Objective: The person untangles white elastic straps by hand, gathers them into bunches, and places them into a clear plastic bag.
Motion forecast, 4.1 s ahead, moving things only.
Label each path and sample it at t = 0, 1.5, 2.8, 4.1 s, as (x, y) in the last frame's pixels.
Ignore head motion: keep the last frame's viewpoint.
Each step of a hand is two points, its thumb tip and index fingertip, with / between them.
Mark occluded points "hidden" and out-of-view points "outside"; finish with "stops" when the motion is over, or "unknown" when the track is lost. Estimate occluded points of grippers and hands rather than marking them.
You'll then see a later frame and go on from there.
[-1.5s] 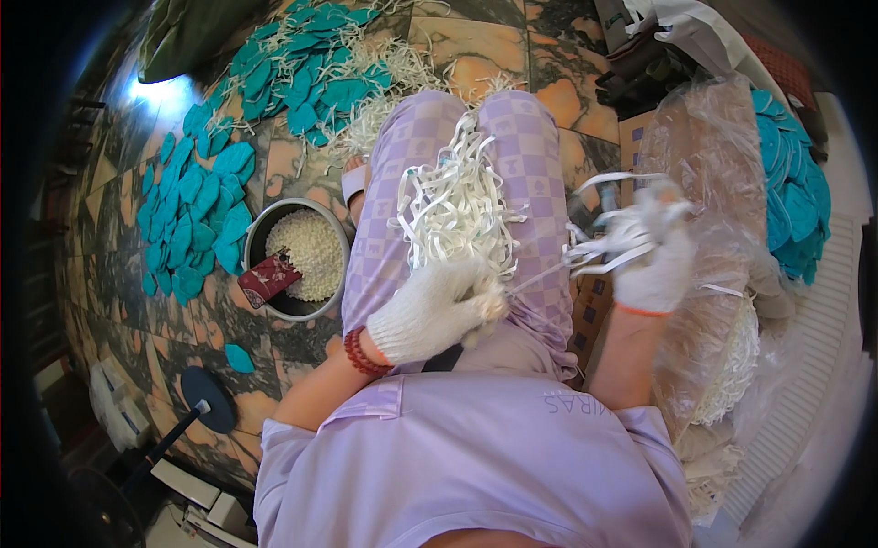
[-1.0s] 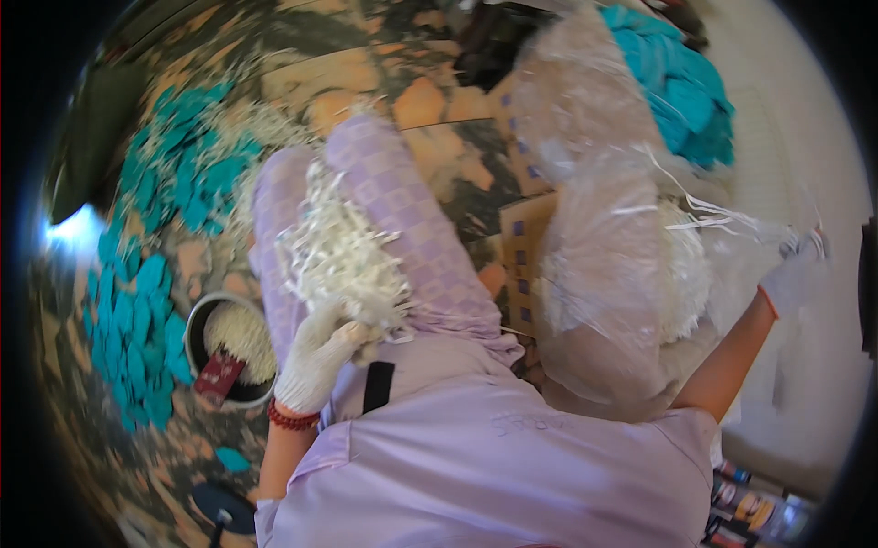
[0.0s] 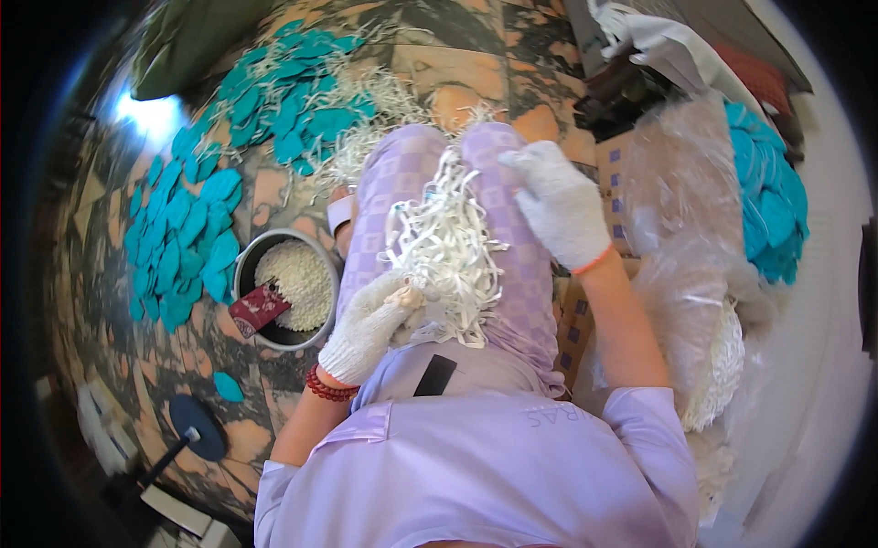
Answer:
bunch of white elastic straps: hidden (582, 238) (520, 251) (567, 298)
left hand: (414, 288)/(429, 301) (562, 276)/(548, 313) (501, 303)/(498, 331) (486, 361)/(478, 386)
right hand: (524, 189)/(512, 165) (587, 221)/(584, 181) (587, 249)/(594, 187) (673, 202)/(671, 230)

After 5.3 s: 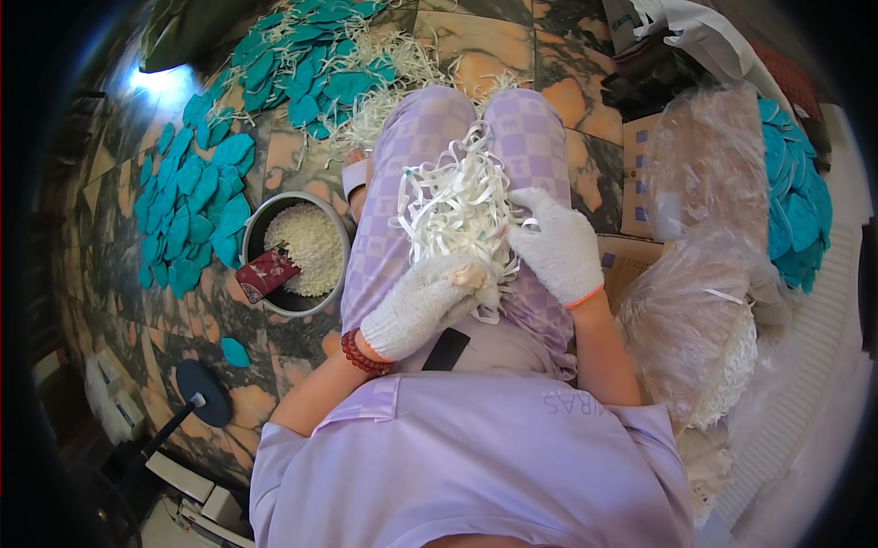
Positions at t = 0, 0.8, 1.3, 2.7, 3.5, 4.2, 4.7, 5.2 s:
bunch of white elastic straps: (525, 223) (628, 258) (599, 241) (542, 282) (595, 230) (535, 270) (645, 220) (626, 197)
left hand: (478, 267)/(485, 302) (547, 287)/(524, 293) (460, 283)/(441, 307) (523, 272)/(510, 291) (507, 343)/(492, 364) (505, 289)/(510, 312) (500, 331)/(481, 355) (484, 345)/(464, 356)
right hand: (518, 221)/(521, 198) (680, 240)/(656, 238) (665, 221)/(644, 231) (522, 297)/(516, 253) (649, 175)/(650, 202) (590, 206)/(589, 263) (711, 171)/(706, 201) (677, 155)/(670, 167)

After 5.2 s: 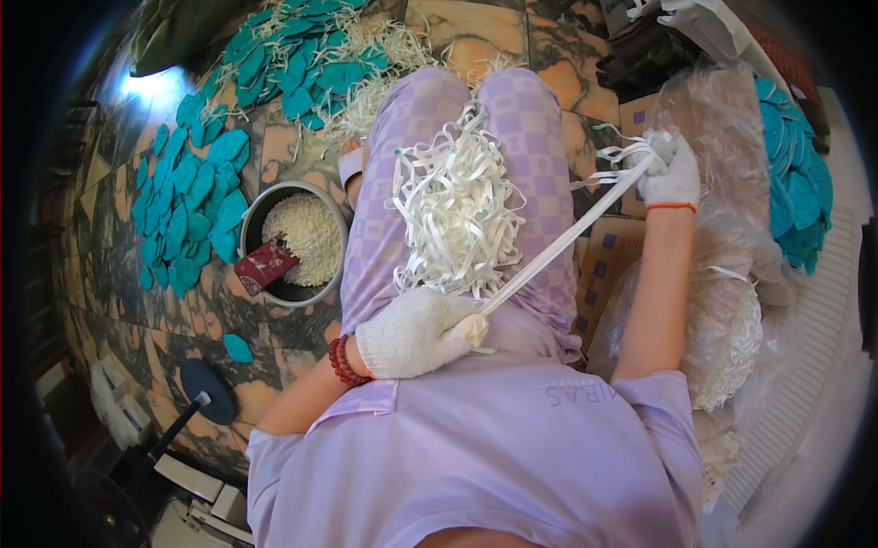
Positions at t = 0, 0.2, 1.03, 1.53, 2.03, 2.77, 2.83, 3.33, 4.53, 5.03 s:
bunch of white elastic straps: (624, 171) (570, 201) (547, 258) (608, 233) (527, 257) (594, 259) (597, 260) (751, 302) hidden hidden
left hand: (485, 325)/(465, 339) (479, 290)/(482, 312) (507, 302)/(500, 325) (488, 297)/(484, 329) (490, 285)/(483, 316) (439, 234)/(455, 247) (426, 224)/(447, 234) (284, 203)/(294, 184) (483, 161)/(483, 151) (434, 146)/(424, 141)
right hand: (674, 131)/(667, 143) (608, 138)/(596, 145) (588, 221)/(580, 255) (678, 191)/(665, 203) (532, 275)/(522, 261) (623, 238)/(609, 268) (631, 230)/(615, 265) (799, 318)/(820, 316) (572, 211)/(568, 188) (513, 205)/(493, 178)

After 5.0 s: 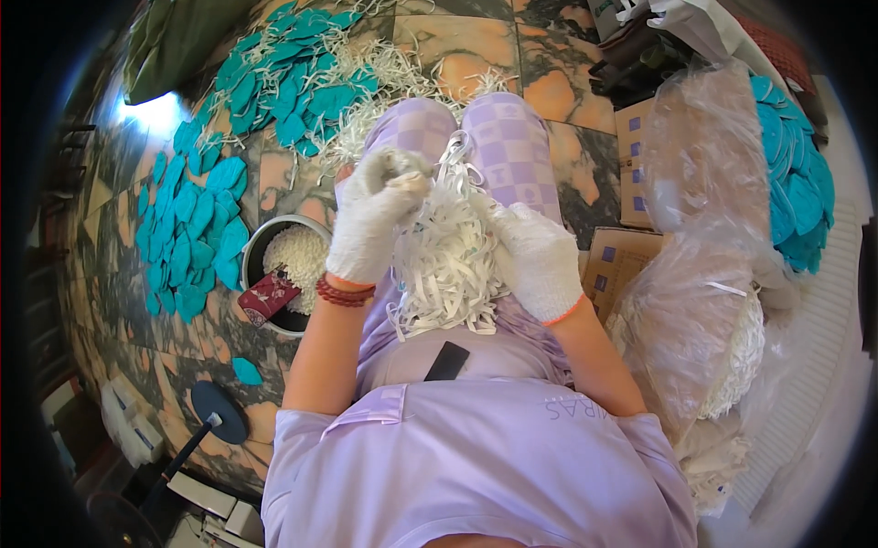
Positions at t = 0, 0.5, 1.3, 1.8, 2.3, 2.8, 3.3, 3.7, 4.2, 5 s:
bunch of white elastic straps: hidden (524, 235) (544, 288) (503, 289) (493, 283) (631, 205) (496, 224) (536, 272) (516, 283) (490, 199)
tangled pile of white elastic straps: (447, 249) (433, 229) stops
left hand: (420, 183)/(411, 178) (420, 208)/(443, 189) (467, 336)/(459, 330) (487, 303)/(489, 312) (488, 332)/(489, 330) (432, 326)/(439, 344) (431, 305)/(451, 312) (527, 300)/(519, 267) (486, 300)/(489, 320) (436, 299)/(449, 302)
right hand: (505, 235)/(484, 208) (537, 232)/(532, 216) (650, 211)/(628, 203) (527, 302)/(525, 241) (535, 300)/(536, 326) (633, 203)/(641, 187) (504, 221)/(487, 208) (530, 251)/(525, 248) (517, 296)/(510, 293) (497, 194)/(498, 166)

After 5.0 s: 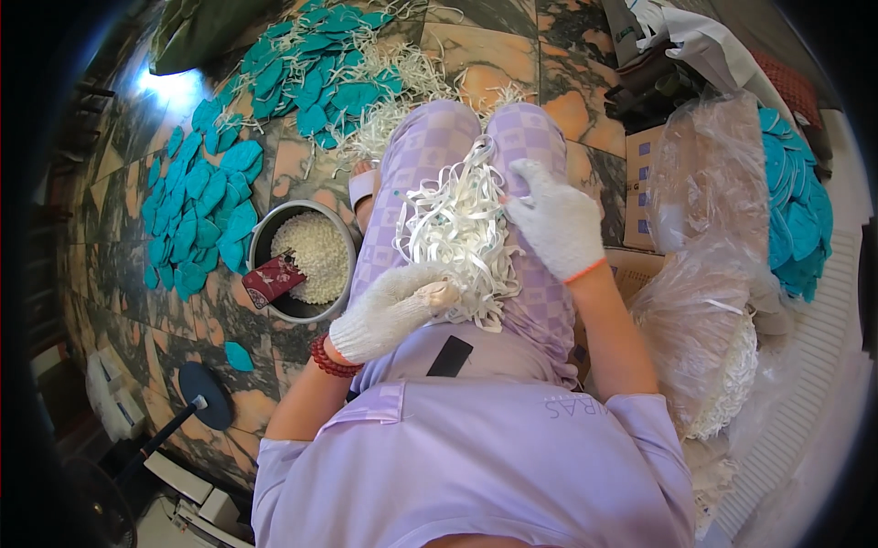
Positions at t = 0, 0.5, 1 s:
bunch of white elastic straps: (508, 203) (533, 221) (579, 284)
left hand: (451, 289)/(462, 295) (456, 252)/(476, 231) (540, 304)/(528, 303)
right hand: (515, 198)/(518, 172) (547, 235)/(543, 226) (594, 293)/(584, 287)

